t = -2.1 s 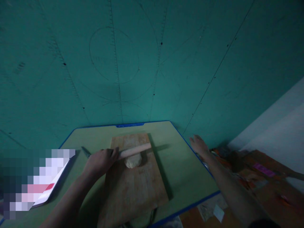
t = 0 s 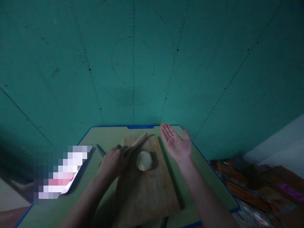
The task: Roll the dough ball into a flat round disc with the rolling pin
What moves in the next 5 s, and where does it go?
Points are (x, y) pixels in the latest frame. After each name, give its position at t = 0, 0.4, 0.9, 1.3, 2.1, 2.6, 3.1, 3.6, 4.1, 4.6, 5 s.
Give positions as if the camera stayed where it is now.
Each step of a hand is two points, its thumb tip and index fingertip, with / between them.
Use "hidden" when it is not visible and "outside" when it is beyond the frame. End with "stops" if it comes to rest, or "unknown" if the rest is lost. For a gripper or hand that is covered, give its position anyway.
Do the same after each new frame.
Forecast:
wooden rolling pin: (132, 148) (124, 163) (124, 163) (132, 150) (140, 147) (142, 153) (141, 151) (141, 151) (141, 154) (143, 156) (144, 161)
left hand: (128, 151)/(128, 150) (140, 133)/(157, 134) (150, 129)/(148, 120) (132, 151)/(127, 151) (130, 155)/(134, 148) (131, 158)/(134, 153) (127, 147)/(124, 157) (124, 149)/(122, 152) (121, 146)/(118, 155) (125, 150)/(114, 165) (126, 163)/(109, 175)
right hand: (184, 130)/(169, 122) (156, 124)/(139, 123) (157, 116)/(137, 117) (155, 135)/(155, 134) (167, 138)/(165, 139) (157, 138)/(159, 148) (157, 138)/(155, 145) (158, 144)/(156, 147) (157, 145)/(161, 152) (158, 148)/(165, 156) (161, 160)/(169, 162)

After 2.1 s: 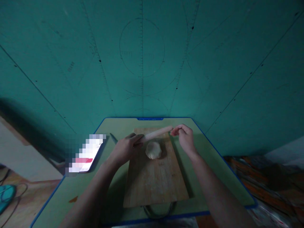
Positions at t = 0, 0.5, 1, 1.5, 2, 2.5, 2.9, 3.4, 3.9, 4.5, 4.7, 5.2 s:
wooden rolling pin: (150, 136) (152, 142) (150, 141) (151, 141) (151, 143) (153, 145) (153, 150) (153, 149) (152, 154) (150, 160) stops
left hand: (140, 144)/(144, 138) (141, 147)/(144, 142) (138, 137)/(135, 146) (134, 138)/(133, 141) (132, 136)/(130, 144) (135, 139)/(126, 152) (136, 150)/(122, 160) (133, 138)/(123, 153) (130, 160)/(122, 159) (131, 165)/(122, 164) (130, 164)/(122, 164) (132, 161)/(122, 163)
right hand: (178, 130)/(175, 131) (166, 129)/(168, 139) (166, 130)/(165, 136) (167, 136)/(165, 138) (167, 136)/(170, 144) (167, 139)/(175, 147) (170, 150)/(178, 154) (173, 162)/(177, 156) (175, 157)/(180, 160) (175, 164)/(180, 160) (175, 163)/(179, 161) (174, 159)/(180, 160)

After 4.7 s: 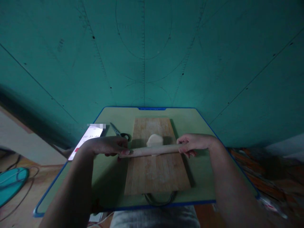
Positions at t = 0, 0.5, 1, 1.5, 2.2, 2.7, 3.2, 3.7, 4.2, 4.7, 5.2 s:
wooden rolling pin: (152, 151) (152, 149) (152, 150) (154, 153) (154, 154) (157, 138) (157, 126) (154, 132) (154, 131) stops
left hand: (131, 154)/(123, 154) (133, 151)/(123, 153) (130, 154)/(122, 154) (128, 163)/(125, 156) (129, 165)/(124, 159) (135, 136)/(127, 140) (135, 125)/(133, 129) (131, 123)/(130, 133) (130, 129)/(130, 131) (129, 129)/(129, 131) (129, 123)/(129, 129)
right hand: (178, 155)/(182, 152) (177, 150)/(183, 151) (177, 149)/(184, 152) (179, 155)/(182, 152) (178, 159)/(181, 152) (179, 137)/(182, 139) (176, 121)/(180, 127) (174, 127)/(177, 131) (176, 131)/(174, 132) (177, 130)/(175, 131) (177, 127)/(175, 130)

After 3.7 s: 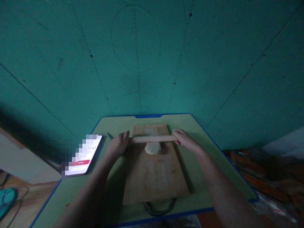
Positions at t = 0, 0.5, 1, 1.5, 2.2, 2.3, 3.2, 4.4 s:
left hand: (128, 132)/(128, 141) (127, 138)/(127, 140) (127, 138)/(127, 139) (126, 132)/(127, 138) (130, 133)/(130, 139) (130, 133)/(129, 139) (128, 136)/(128, 143) (128, 131)/(128, 136)

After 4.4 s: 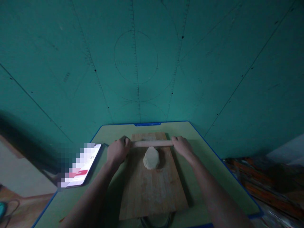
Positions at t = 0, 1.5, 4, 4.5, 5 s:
wooden rolling pin: (151, 144) (152, 150) (154, 154) stops
left hand: (127, 139)/(127, 145) (128, 150)/(128, 150) (133, 152)/(132, 154) (133, 154)/(133, 158) (138, 152)/(136, 150)

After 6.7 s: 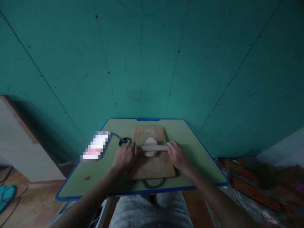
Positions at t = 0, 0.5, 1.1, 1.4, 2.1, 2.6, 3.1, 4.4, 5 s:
wooden rolling pin: (152, 148) (151, 153) (152, 159) (153, 161) (183, 148) (191, 138) (162, 142) (155, 148) (155, 146)
left hand: (136, 146)/(135, 150) (138, 162)/(138, 152) (132, 175)/(137, 161) (132, 173)/(137, 162) (148, 149)/(145, 148) (151, 148)/(151, 146) (143, 133)/(143, 132) (143, 141)/(140, 146) (144, 139)/(142, 139)
right hand: (168, 147)/(165, 147) (169, 160)/(166, 147) (174, 169)/(169, 154) (174, 169)/(169, 157) (193, 154)/(192, 150) (192, 154)/(192, 159) (173, 149)/(175, 148) (169, 144)/(166, 141) (166, 137)/(167, 142)

